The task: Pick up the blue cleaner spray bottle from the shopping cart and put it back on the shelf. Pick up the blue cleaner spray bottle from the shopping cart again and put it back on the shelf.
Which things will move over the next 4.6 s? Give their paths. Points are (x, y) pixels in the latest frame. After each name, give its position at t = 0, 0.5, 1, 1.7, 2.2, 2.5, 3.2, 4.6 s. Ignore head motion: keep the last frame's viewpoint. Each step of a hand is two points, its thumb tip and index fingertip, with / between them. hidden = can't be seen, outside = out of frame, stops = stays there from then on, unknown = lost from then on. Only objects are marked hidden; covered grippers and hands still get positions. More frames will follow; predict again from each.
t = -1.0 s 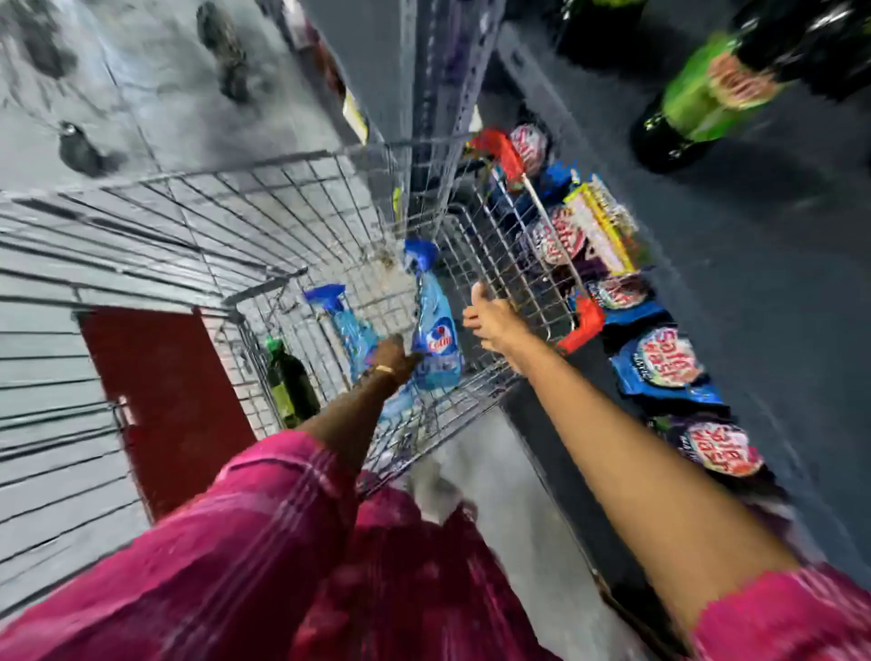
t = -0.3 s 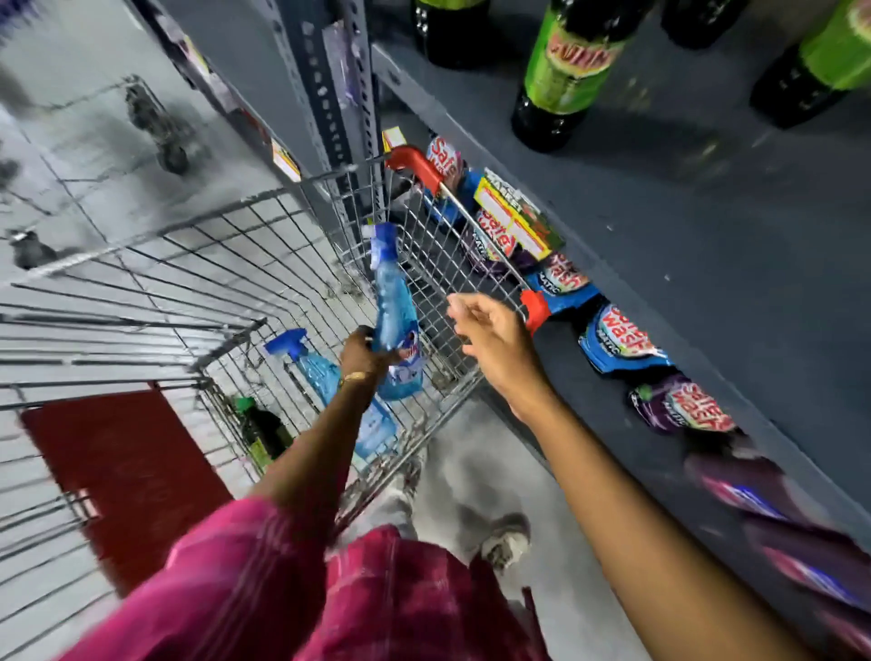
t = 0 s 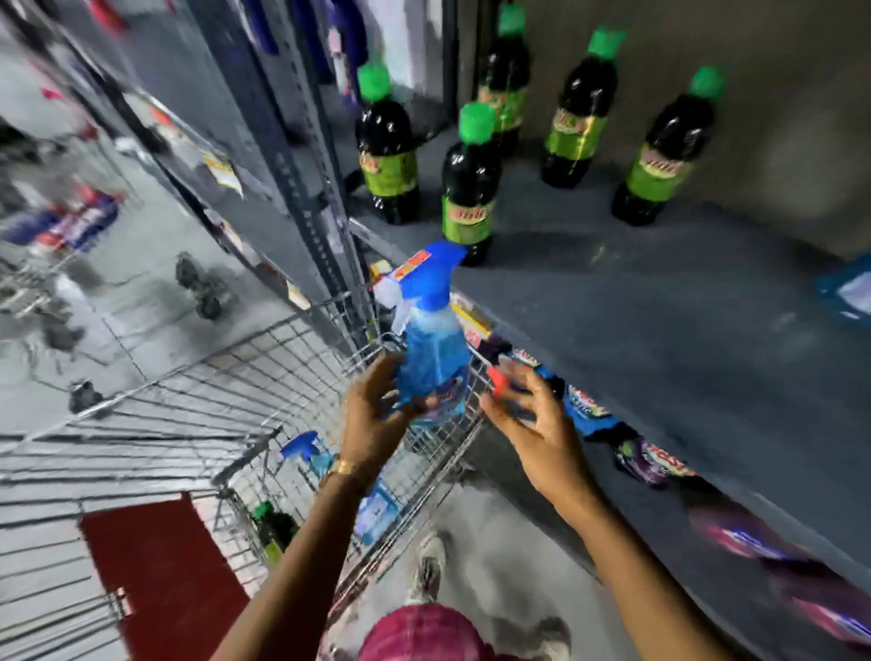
blue cleaner spray bottle: (433, 348) outside outside outside stops
blue cleaner spray bottle: (357, 496) (357, 496) (357, 496) (357, 496) (357, 496) (339, 479) (409, 348) outside
left hand: (432, 407)/(417, 363) outside outside (553, 376)/(560, 335) (336, 492)/(315, 503) (368, 492)/(349, 510) (392, 419)/(385, 376) (715, 406)/(696, 337)
right hand: (482, 400)/(494, 361) outside outside (598, 385)/(594, 357) (343, 462)/(340, 463) (354, 452)/(354, 456) (410, 400)/(436, 368) outside

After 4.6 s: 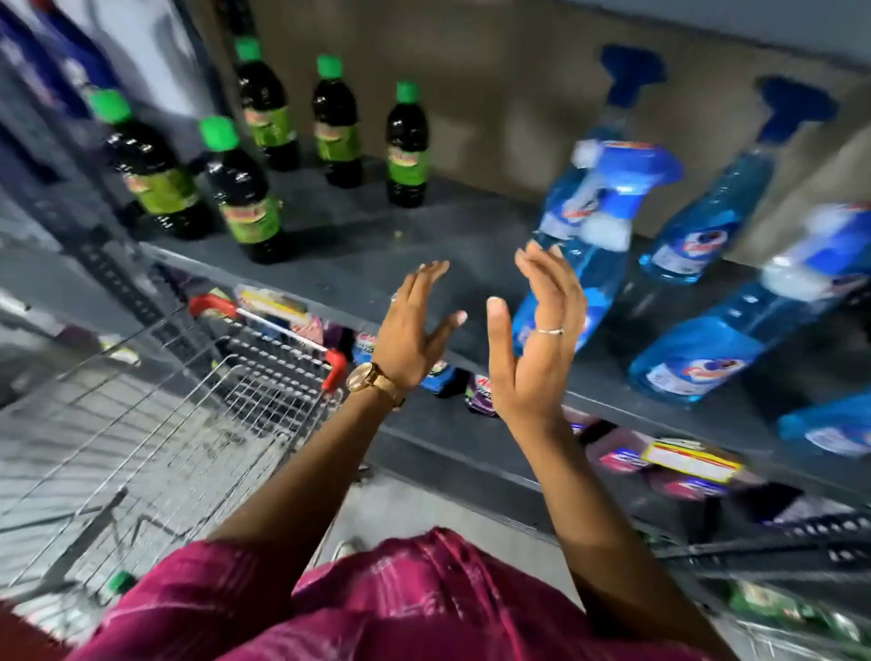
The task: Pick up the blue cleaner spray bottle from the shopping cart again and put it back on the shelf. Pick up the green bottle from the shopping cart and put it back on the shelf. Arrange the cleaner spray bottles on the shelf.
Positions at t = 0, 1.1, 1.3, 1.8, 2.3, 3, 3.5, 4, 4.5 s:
dark bottle with green cap and label: (117, 590) (159, 555) (171, 554) (185, 537) (191, 366) (360, 233) stops
left hand: (464, 312)/(444, 268) (192, 555)/(159, 590) (221, 541)/(185, 587) (213, 541)/(197, 569) (210, 420)/(207, 387) (345, 272)/(343, 239) (337, 281)/(337, 251) (330, 288)/(313, 255) (503, 339)/(487, 297)
right hand: (504, 295)/(527, 251) (195, 482)/(195, 450) (207, 465)/(209, 439) (212, 470)/(222, 454) (203, 400)/(217, 362) (349, 263)/(376, 231) (338, 277)/(369, 252) (341, 289)/(395, 256) (545, 338)/(631, 322)

